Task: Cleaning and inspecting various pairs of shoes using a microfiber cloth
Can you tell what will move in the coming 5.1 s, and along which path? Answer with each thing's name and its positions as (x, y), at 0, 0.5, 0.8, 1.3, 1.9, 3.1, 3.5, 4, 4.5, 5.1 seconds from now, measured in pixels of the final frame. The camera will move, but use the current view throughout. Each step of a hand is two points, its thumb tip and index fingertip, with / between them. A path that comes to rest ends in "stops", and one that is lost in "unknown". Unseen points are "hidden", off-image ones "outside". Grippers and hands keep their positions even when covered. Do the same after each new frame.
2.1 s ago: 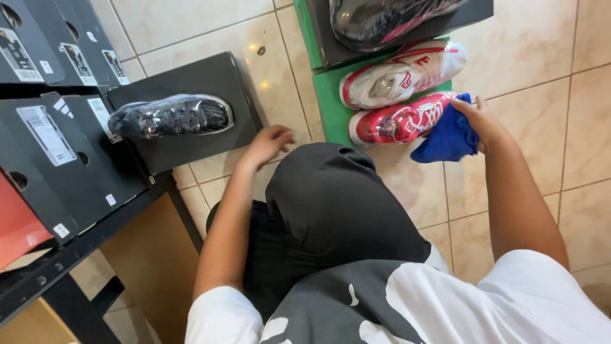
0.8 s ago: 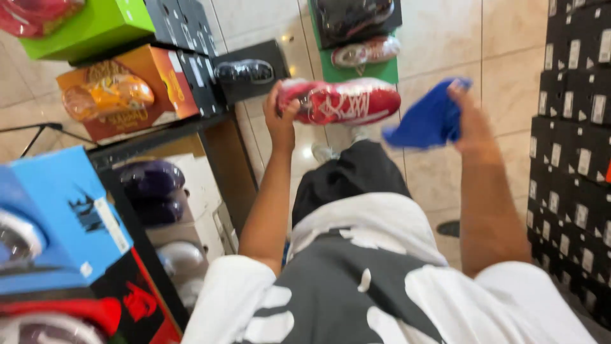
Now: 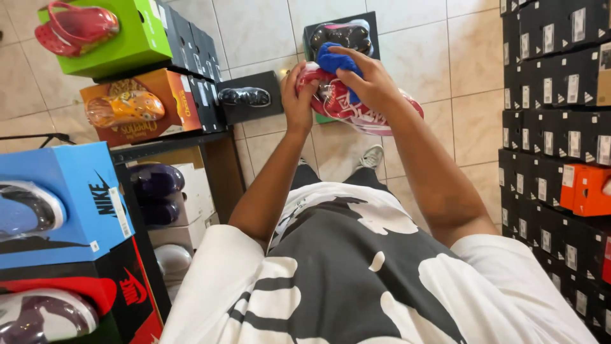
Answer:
red sneaker with white laces: (351, 103) (354, 89) (354, 85) (351, 31) (369, 16) (385, 28) (386, 39) outside (388, 9) (359, 63)
blue microfiber cloth: (338, 63) (364, 57) (338, 29) (411, 22) (386, 43) (396, 62) (376, 80) (371, 54) outside (417, 94)
left hand: (314, 83)/(305, 65) (312, 60)/(308, 37) (313, 49)/(310, 26) (311, 14)/(293, 10) (327, 15)/(310, 10) (330, 52)/(326, 49) (336, 58)/(327, 48) (333, 21)/(331, 19) (335, 31)/(320, 18) outside
right hand: (342, 73)/(331, 50) (359, 57)/(353, 56) (342, 42)/(329, 21) (367, 47)/(382, 6) (331, 66)/(354, 45) (354, 78)/(385, 56) (340, 104)/(360, 81) (339, 80)/(360, 55) outside (426, 62)/(414, 64)

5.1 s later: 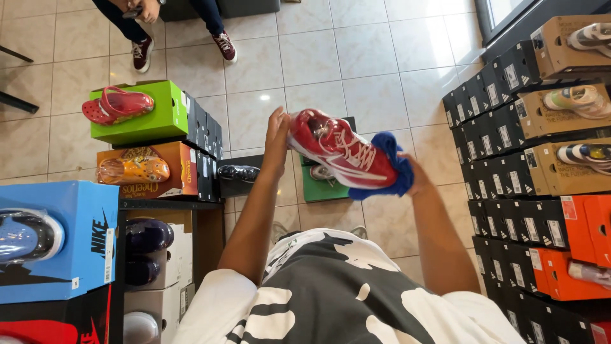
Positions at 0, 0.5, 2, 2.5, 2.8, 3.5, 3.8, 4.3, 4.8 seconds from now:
red sneaker with white laces: (342, 151) (332, 174) (318, 132) (310, 113) (330, 114) (331, 153) (315, 150) (322, 123) (329, 106)
blue microfiber cloth: (390, 170) (355, 158) (328, 101) (372, 115) (405, 92) (352, 134) (325, 137) (357, 114) (369, 111)
left hand: (286, 114)/(281, 106) (303, 123)/(307, 120) (263, 95)/(278, 90) (243, 102)/(258, 92) (267, 111)/(272, 105) (278, 136)/(285, 129) (274, 136)/(281, 128) (270, 134)/(274, 126) (268, 131)/(272, 121)
right hand: (391, 147)/(383, 149) (355, 155)/(355, 141) (334, 106)/(325, 85) (385, 112)/(370, 106) (412, 93)/(401, 86) (350, 132)/(343, 126) (330, 148)/(322, 128) (339, 132)/(348, 112) (349, 126)/(378, 107)

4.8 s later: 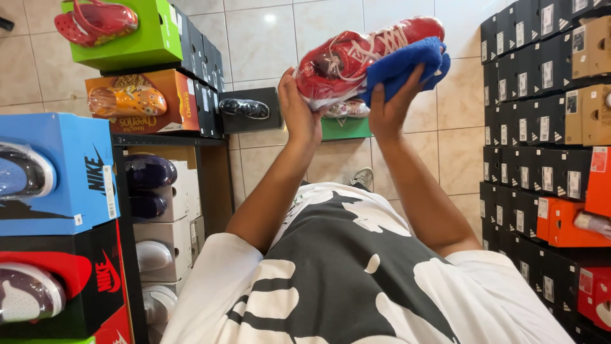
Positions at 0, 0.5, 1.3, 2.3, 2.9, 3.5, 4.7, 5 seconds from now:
red sneaker with white laces: (363, 57) (367, 61) (357, 115) (367, 146) (354, 134) (352, 96) (381, 105) (389, 105)
blue microfiber cloth: (407, 69) (418, 66) (411, 104) (385, 123) (355, 100) (408, 107) (445, 123) (453, 128)
left hand: (288, 79)/(292, 67) (282, 70)/(288, 62) (304, 89)/(307, 84) (320, 93)/(324, 103) (309, 84)/(315, 97) (294, 75)/(308, 84) (308, 74)/(319, 59) (298, 89)/(306, 79)
right hand: (380, 84)/(419, 65) (392, 80)/(432, 62) (411, 95)/(414, 90) (378, 119)/(366, 116) (359, 110)/(351, 84) (367, 127)/(394, 107) (444, 118)/(448, 108) (455, 125)/(453, 114)

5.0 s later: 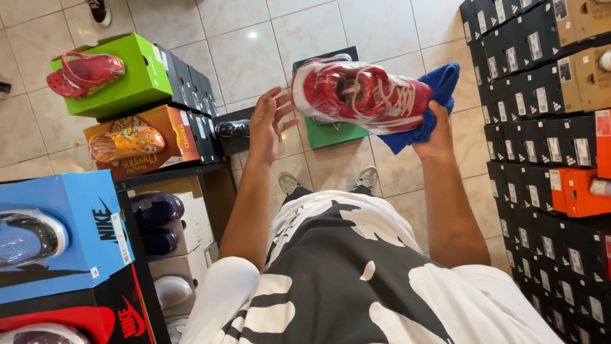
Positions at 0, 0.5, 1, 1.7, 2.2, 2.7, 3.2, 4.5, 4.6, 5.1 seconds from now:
red sneaker with white laces: (363, 97) (350, 125) (340, 140) (346, 113) (355, 100) (344, 108) (346, 104) (344, 119) stops
white sneaker with red logo: (327, 122) (327, 122) (327, 122) (327, 122) (327, 122) (327, 122) (327, 122) (353, 90) (351, 94) (351, 103)
blue microfiber cloth: (430, 105) (421, 124) (406, 143) (402, 112) (398, 96) (373, 101) (372, 97) (383, 90) (382, 92) (382, 98)
left hand: (271, 98)/(277, 87) (277, 107)/(290, 104) (276, 116)/(288, 114) (293, 93)/(303, 92) (314, 88)/(320, 87) (315, 104)/(318, 103) (320, 100)/(317, 100) (339, 99)/(327, 84) (340, 106)/(326, 87) (331, 109)/(328, 98)
right hand: (431, 102)/(427, 92) (412, 121)/(424, 110) (400, 142)/(410, 132) (398, 109)/(407, 102) (394, 93)/(403, 87) (370, 99)/(376, 94) (367, 94)/(374, 91) (384, 89)/(388, 84) (383, 91)/(386, 85) (383, 98)/(387, 91)

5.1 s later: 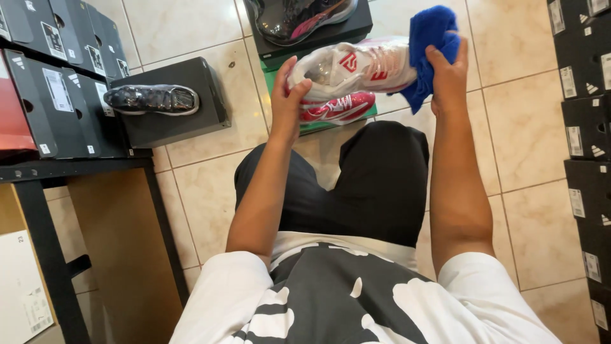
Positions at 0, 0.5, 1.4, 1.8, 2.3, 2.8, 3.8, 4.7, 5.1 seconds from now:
white sneaker with red logo: (353, 69) (325, 84) (354, 69) (340, 87) (306, 80) (319, 86) (308, 68) (303, 59) (324, 47)
blue microfiber cloth: (430, 53) (370, 43) (415, 23) (325, 49) (319, 38) (328, 42) (416, 34) (354, 52) (324, 68)
left hand: (306, 85)/(296, 60) (304, 65)/(305, 54) (306, 89)/(294, 56) (337, 98)/(273, 50) (341, 85)/(270, 40) (343, 90)/(281, 33) (259, 54)/(286, 45) (291, 58)/(297, 41) (292, 67)/(300, 52)
right hand: (432, 51)/(442, 33) (339, 64)/(354, 37) (412, 23)/outside (333, 57)/(327, 37) (323, 53)/(324, 27) (331, 59)/(329, 23) (422, 15)/(424, 5) (326, 92)/(345, 64) (293, 114)/(289, 92)

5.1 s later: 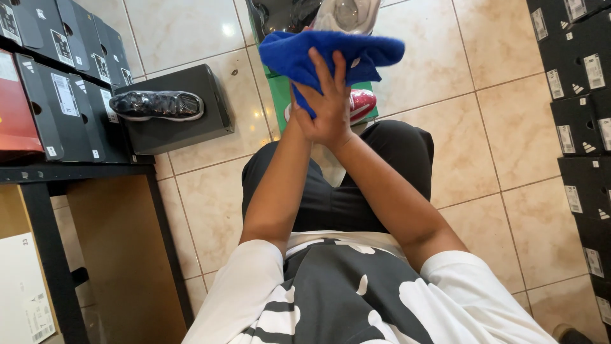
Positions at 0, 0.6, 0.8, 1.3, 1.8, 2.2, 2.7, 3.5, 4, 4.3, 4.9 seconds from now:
white sneaker with red logo: (344, 19) (351, 32) (379, 41) (346, 56) (337, 82) (328, 58) (331, 44) (344, 44) (335, 44) (340, 46) (339, 56)
blue microfiber cloth: (329, 55) (406, 35) (422, 51) (444, 22) (321, 34) (384, 22) (427, 75) (393, 69) (380, 58) (381, 62) (383, 71)
left hand: (296, 56)/(304, 40) (291, 51)/(318, 38) (293, 68)/(320, 55) (251, 61)/(278, 51) (277, 58)/(287, 47) (248, 51)/(263, 36) (256, 46)/(272, 35) (280, 49)/(287, 53) (294, 45)/(286, 55) (302, 45)/(291, 55) (297, 55)/(290, 62)
right hand: (297, 103)/(293, 80) (412, 32)/(390, 12) (439, 17)/outside (461, 26)/(444, 14) (332, 35)/(324, 29) (422, 8)/outside (442, 39)/(425, 34) (399, 36)/(394, 39) (383, 33)/(386, 40) (385, 36)/(389, 42) (381, 52)/(386, 55)

